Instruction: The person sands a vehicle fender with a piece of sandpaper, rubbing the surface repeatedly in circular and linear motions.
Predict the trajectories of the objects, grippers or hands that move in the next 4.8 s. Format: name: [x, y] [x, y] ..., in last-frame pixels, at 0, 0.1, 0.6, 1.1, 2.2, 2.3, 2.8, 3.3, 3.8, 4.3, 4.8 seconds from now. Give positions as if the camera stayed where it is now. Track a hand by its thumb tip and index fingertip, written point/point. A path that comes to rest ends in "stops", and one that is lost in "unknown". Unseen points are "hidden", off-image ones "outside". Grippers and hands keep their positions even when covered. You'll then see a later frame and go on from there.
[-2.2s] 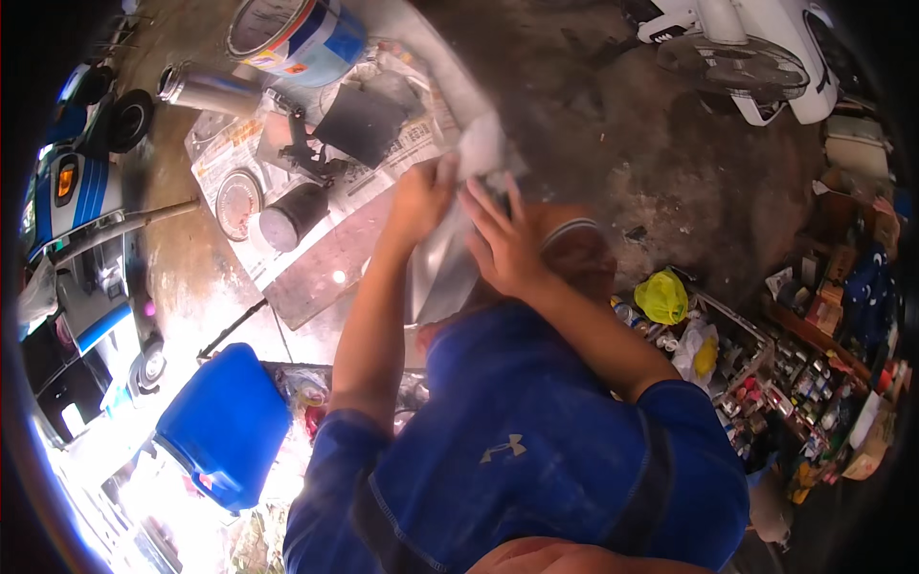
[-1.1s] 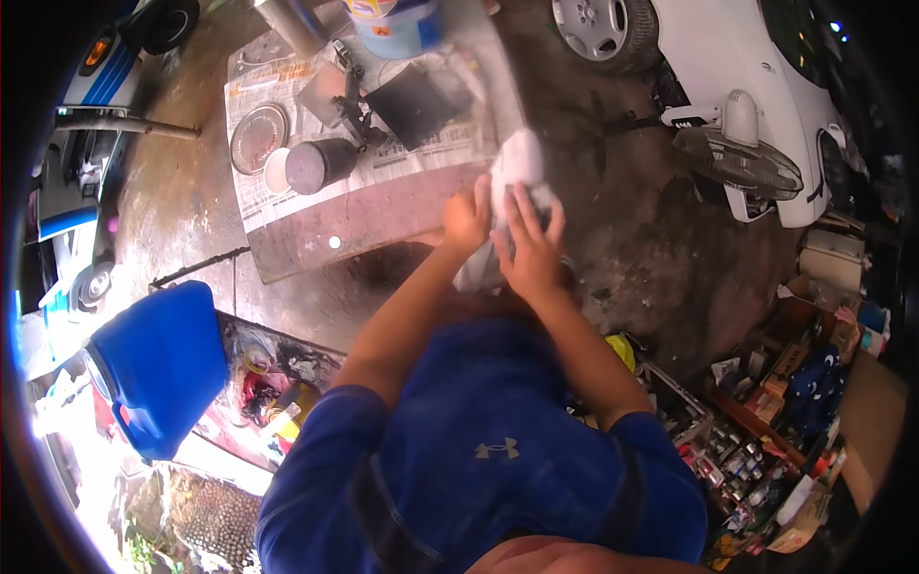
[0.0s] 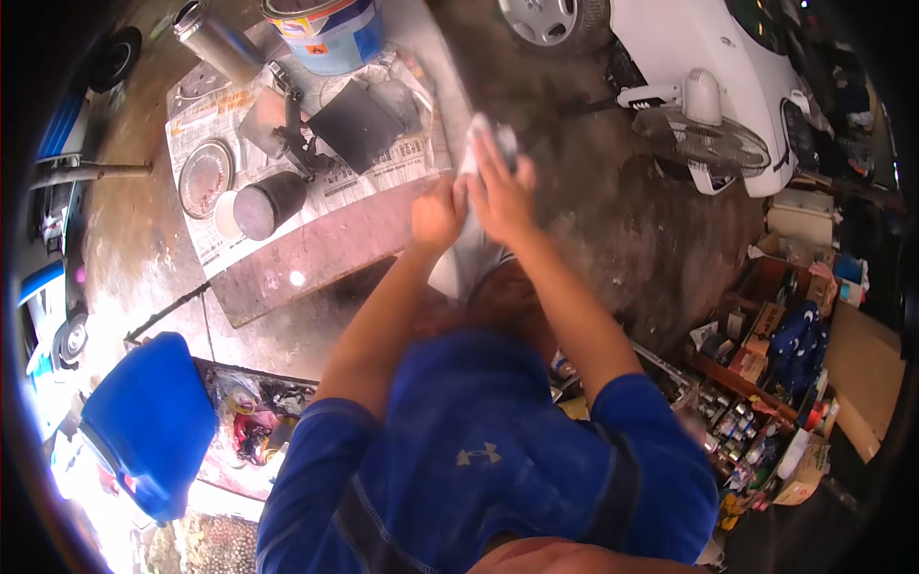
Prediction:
gray vehicle fender: [468, 230] [475, 228] [466, 238] [470, 235] [423, 235] [400, 244] [386, 222] [410, 226] [421, 215] [438, 214] [443, 189]
piece of sandpaper: [503, 148] [513, 196] [498, 150] [488, 140] [557, 200] [503, 210] [471, 167] [513, 195] [503, 129] [492, 164] [481, 173]
left hand: [464, 181]/[457, 187] [471, 182]/[462, 186] [470, 194]/[456, 179] [477, 199]/[461, 185] [471, 175]/[433, 181] [447, 170]/[409, 181] [436, 154]/[401, 165] [462, 144]/[429, 157] [435, 135]/[422, 144] [443, 147]/[419, 171] [475, 231]/[434, 155]
right hand: [472, 183]/[479, 141] [486, 227]/[494, 187] [469, 185]/[474, 147] [485, 178]/[483, 148] [559, 196]/[551, 188] [505, 192]/[497, 196] [450, 163]/[465, 170] [496, 199]/[522, 182] [491, 138]/[499, 115] [473, 190]/[465, 168] [473, 186]/[472, 160]

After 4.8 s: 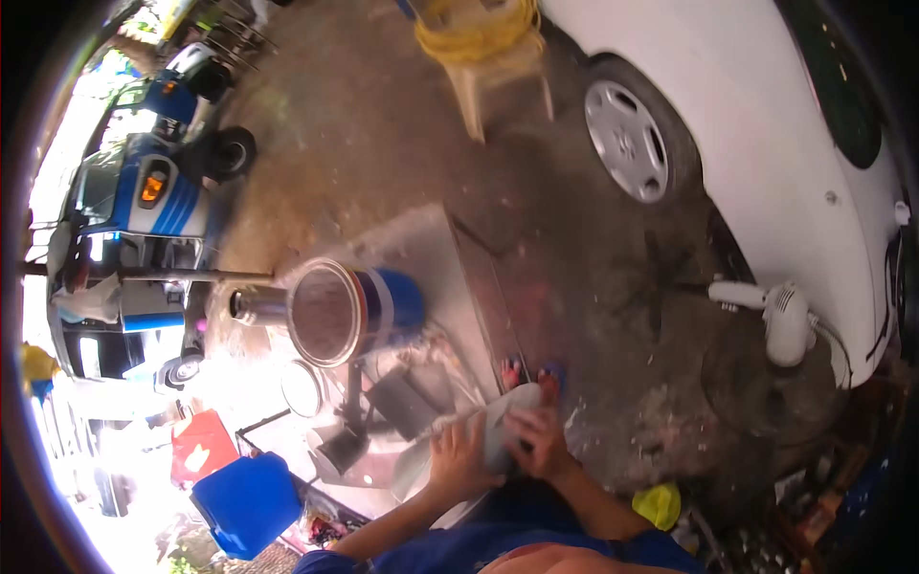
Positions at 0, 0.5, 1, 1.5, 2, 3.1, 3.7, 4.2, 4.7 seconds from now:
piece of sandpaper: [520, 428] [526, 375] [511, 412] [502, 422] [522, 390] [522, 390] [522, 371] [525, 380] [550, 368]
left hand: [507, 473]/[482, 407] [511, 445]/[469, 387] [507, 449]/[462, 395] [502, 446]/[457, 396] [510, 446]/[463, 397] [507, 445]/[462, 402] [527, 456]/[483, 416] [520, 454]/[474, 421] [511, 443]/[465, 407]
right hand: [511, 439]/[512, 417] [513, 382]/[512, 365] [494, 422]/[496, 405] [493, 428]/[495, 412] [507, 401]/[507, 384] [507, 392]/[510, 377] [517, 372]/[526, 379] [520, 381]/[526, 378] [549, 371]/[550, 363]

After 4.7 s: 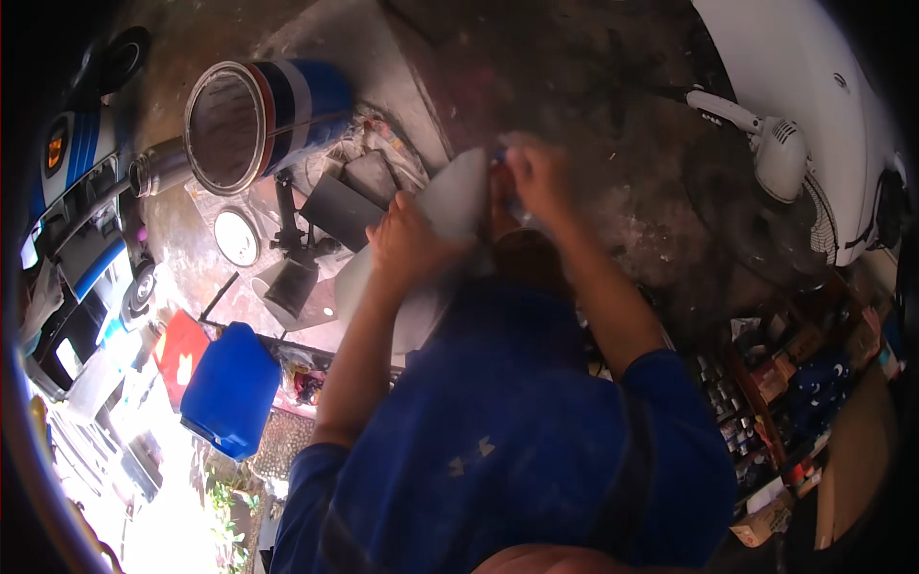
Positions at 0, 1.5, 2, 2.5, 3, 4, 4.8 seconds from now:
gray vehicle fender: [438, 227] [423, 255] [420, 257] [420, 259] [420, 265] [421, 263] [424, 257]
piece of sandpaper: [505, 155] [489, 147] [490, 148] [494, 155] [493, 160] [494, 158] [497, 139]
left hand: [470, 245]/[411, 210] [458, 237]/[403, 198] [458, 230]/[395, 192] [461, 236]/[402, 195] stops
right hand: [504, 158]/[505, 150] [465, 155]/[474, 160] [462, 156]/[485, 151] [468, 162]/[495, 159] [470, 169]/[490, 169] [471, 158]/[492, 161] [473, 148]/[492, 153]

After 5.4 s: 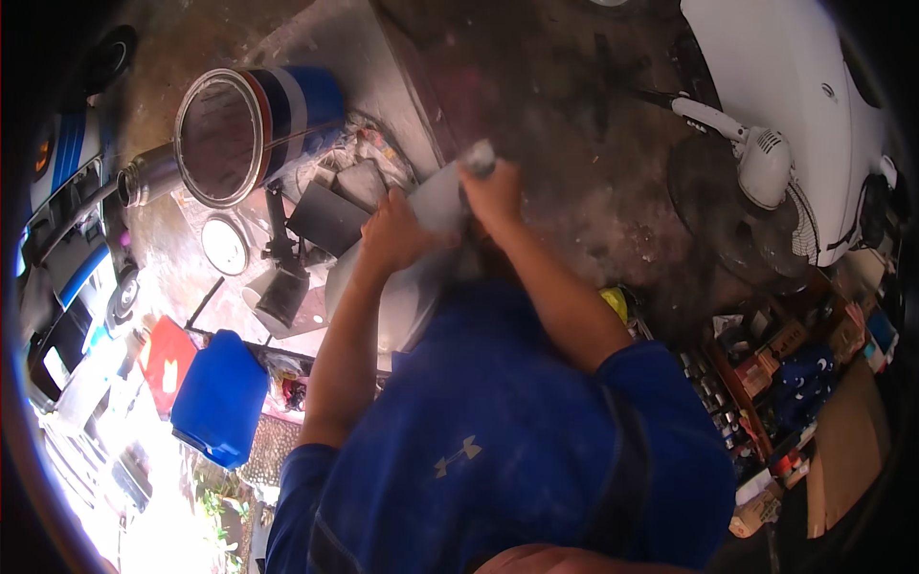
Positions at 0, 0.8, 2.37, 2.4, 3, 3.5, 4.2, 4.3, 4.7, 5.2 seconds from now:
piece of sandpaper: [480, 159] [469, 185] [485, 152] [482, 153] [445, 184] [461, 166] [457, 171] [455, 184] [458, 171] [453, 178]
right hand: [463, 156]/[480, 160] [460, 200]/[465, 166] [485, 166]/[481, 149] [484, 163]/[477, 146] [463, 179]/[447, 177] [483, 172]/[471, 160] [473, 170]/[459, 160] [467, 187]/[455, 180] [470, 180]/[458, 174] [471, 166]/[458, 159]

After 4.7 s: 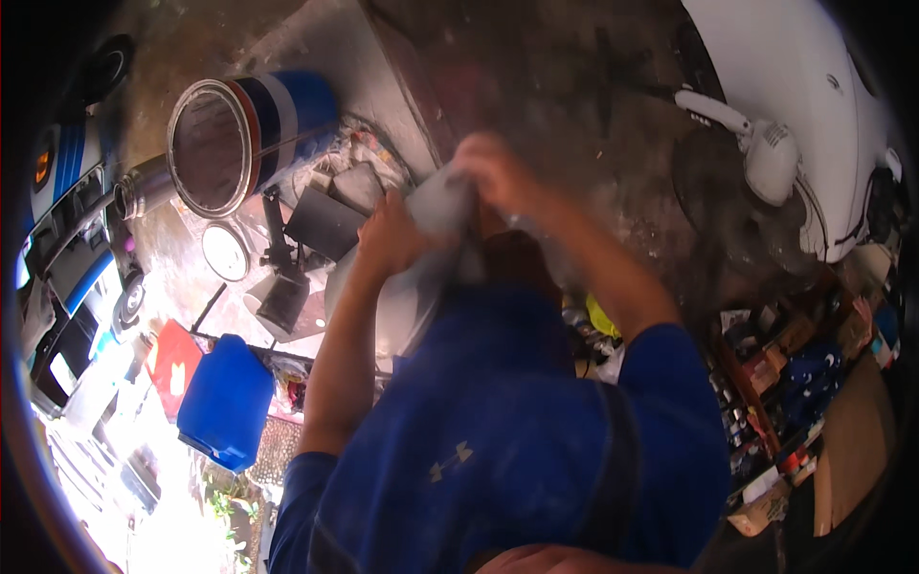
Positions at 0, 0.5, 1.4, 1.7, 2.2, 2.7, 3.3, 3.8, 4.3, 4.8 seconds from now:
piece of sandpaper: [458, 172] [453, 180] [480, 154] [469, 166] [459, 165] [518, 143] [505, 178] [487, 182] [489, 146] [473, 166]
left hand: [454, 241]/[394, 197] [452, 238]/[395, 199] [457, 242]/[400, 202] [456, 243]/[399, 204] [451, 244]/[393, 204] [461, 244]/[404, 202] [466, 221]/[457, 169] [450, 253]/[406, 179] stops
right hand: [471, 182]/[458, 175] [471, 167]/[458, 160] [482, 164]/[471, 154] [480, 169]/[465, 162] [467, 168]/[454, 162] [516, 141]/[512, 129] [508, 158]/[506, 150] [464, 177]/[484, 173] [471, 146]/[486, 154] [454, 163]/[478, 154]

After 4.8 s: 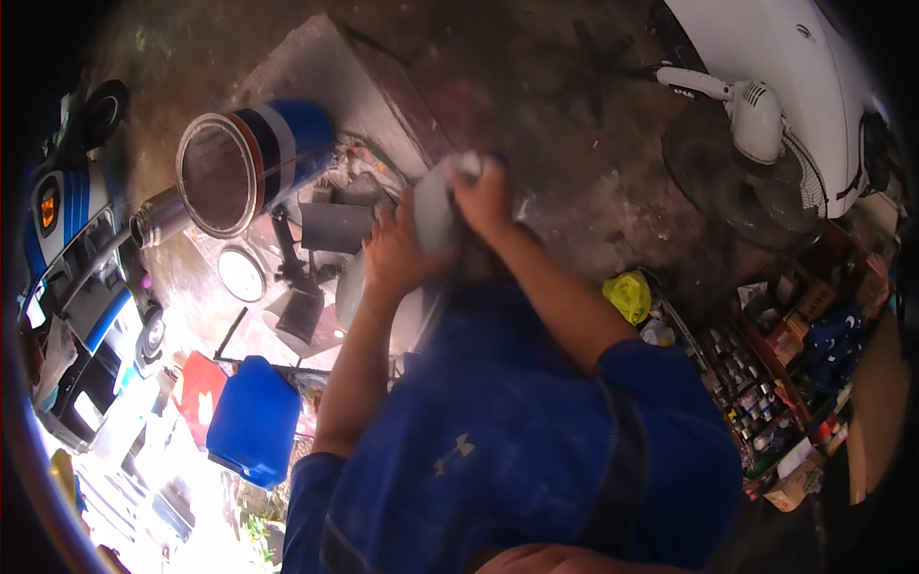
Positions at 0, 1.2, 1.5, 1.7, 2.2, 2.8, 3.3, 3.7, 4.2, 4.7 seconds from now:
piece of sandpaper: [468, 168] [469, 150] [476, 146] [454, 181] [453, 175] [449, 184] [459, 158] [458, 176] [453, 185] [456, 166]
right hand: [449, 167]/[471, 156] [448, 170]/[467, 162] [453, 162]/[472, 157] [435, 189]/[457, 173] [436, 177]/[454, 171] [442, 170]/[462, 168] [452, 155]/[467, 159] [441, 179]/[461, 167] [441, 180]/[462, 170] [447, 166]/[466, 169]

